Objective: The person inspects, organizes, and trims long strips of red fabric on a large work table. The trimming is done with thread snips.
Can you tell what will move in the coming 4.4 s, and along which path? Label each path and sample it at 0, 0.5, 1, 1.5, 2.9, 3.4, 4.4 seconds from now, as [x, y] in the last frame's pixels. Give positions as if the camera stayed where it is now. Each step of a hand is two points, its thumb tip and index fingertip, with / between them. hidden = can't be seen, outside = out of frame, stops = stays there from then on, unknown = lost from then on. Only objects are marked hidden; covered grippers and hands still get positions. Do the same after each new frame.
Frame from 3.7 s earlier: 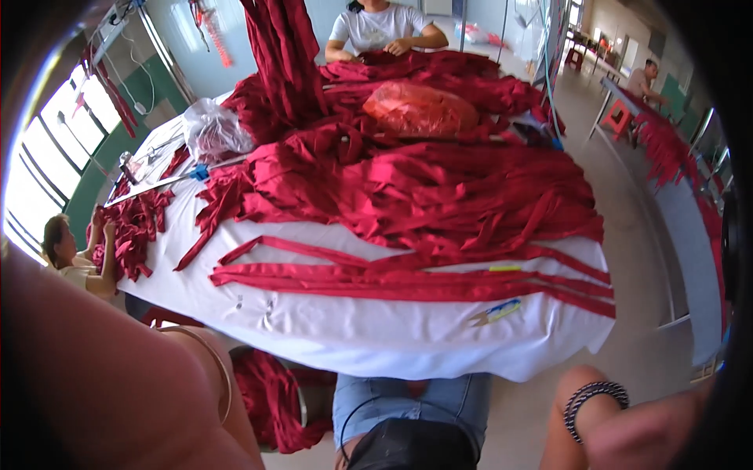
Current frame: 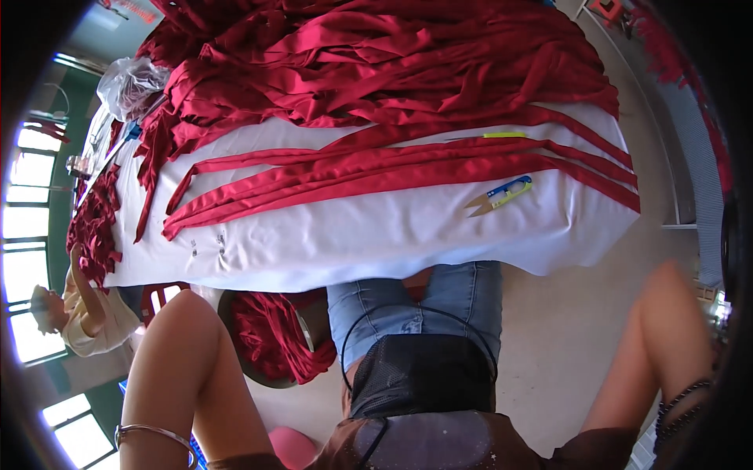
long red fabric strip: [394, 181] [394, 181] [394, 181] [411, 190] [398, 176] [368, 171] [426, 177]
long red fabric strip: [371, 137] [371, 137] [371, 137] [371, 137] [386, 138] [415, 137] [415, 137]
left hand: [119, 466]/[104, 452] [187, 457]/[147, 432] [123, 367]/[106, 330] [232, 232]/[227, 211] [181, 186]/[176, 189] [210, 224]/[208, 210] [255, 190]/[263, 161]

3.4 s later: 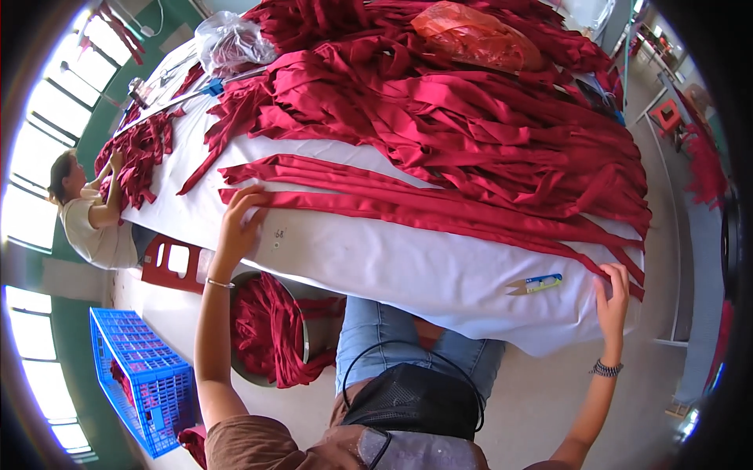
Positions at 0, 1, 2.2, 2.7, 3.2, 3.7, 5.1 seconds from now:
blue and yellow thread snips: [535, 284] [535, 284] [568, 276] [567, 270] [564, 272] [565, 276] [472, 190]
long red fabric strip: [418, 220] [475, 243] stops
left hand: [264, 213]/[267, 200] [324, 201]/[338, 179] [316, 197]/[328, 175] [293, 191]/[304, 170] [457, 119]/[472, 100] [478, 101]/[474, 99] [457, 249]/[479, 234]
right hand: [599, 281]/[604, 270] [517, 299]/[533, 260] [575, 261]/[554, 262] [577, 254]/[559, 254] [567, 258]/[553, 260] [567, 258]/[552, 261] [477, 182]/[496, 209]

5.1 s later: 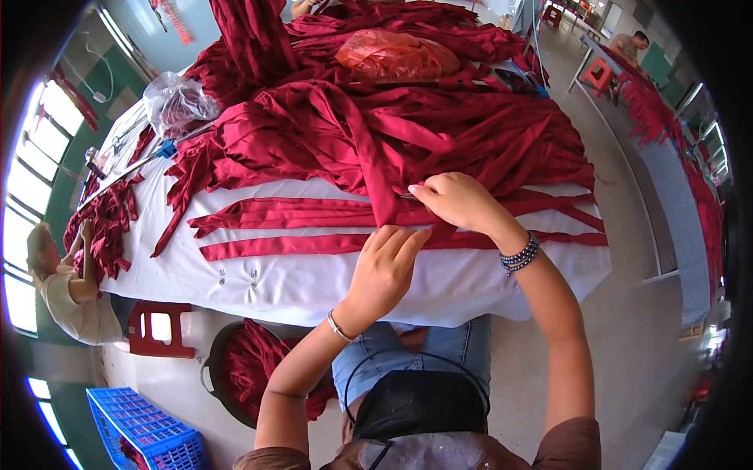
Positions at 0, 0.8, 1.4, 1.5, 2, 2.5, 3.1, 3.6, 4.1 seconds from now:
blue and yellow thread snips: [412, 194] [578, 261] [554, 157] [547, 155] [536, 221] [505, 313] [466, 329] [564, 281] [369, 367]
long red fabric strip: [347, 243] [347, 243] [347, 243] [347, 243] [449, 233] [443, 269] [410, 327] [433, 353] [311, 437]
long red fabric strip: [376, 182] [430, 230] [391, 160] [386, 160] [373, 163] stops
left hand: [412, 249]/[427, 230] [320, 226]/[321, 208] [193, 191]/[198, 198] [199, 178]/[201, 186] [374, 283]/[380, 244] [351, 285]/[357, 273] [435, 378]/[449, 339] [302, 403]/[300, 371] outside
right hand: [415, 186]/[440, 206] [537, 260]/[548, 256] [541, 158]/[547, 150] [533, 156]/[541, 140] [500, 272]/[496, 254] [486, 305]/[494, 273] [416, 341]/[381, 330] [546, 285]/[532, 311] [357, 391]/[359, 380]

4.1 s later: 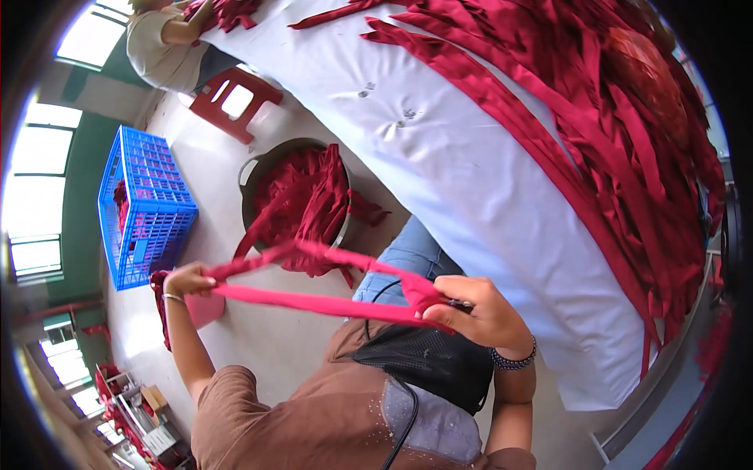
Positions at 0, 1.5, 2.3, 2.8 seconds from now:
blue and yellow thread snips: [456, 304] [533, 315] [602, 332] [606, 349]
long red fabric strip: [571, 115] [571, 115] [525, 234] [484, 265]
left hand: [215, 284]/[213, 288] [355, 284]/[339, 285] [562, 266]/[579, 269] [499, 309]/[505, 284]
right hand: [427, 316]/[433, 304] [522, 293]/[518, 293] [611, 310]/[603, 289] [602, 324]/[602, 326]

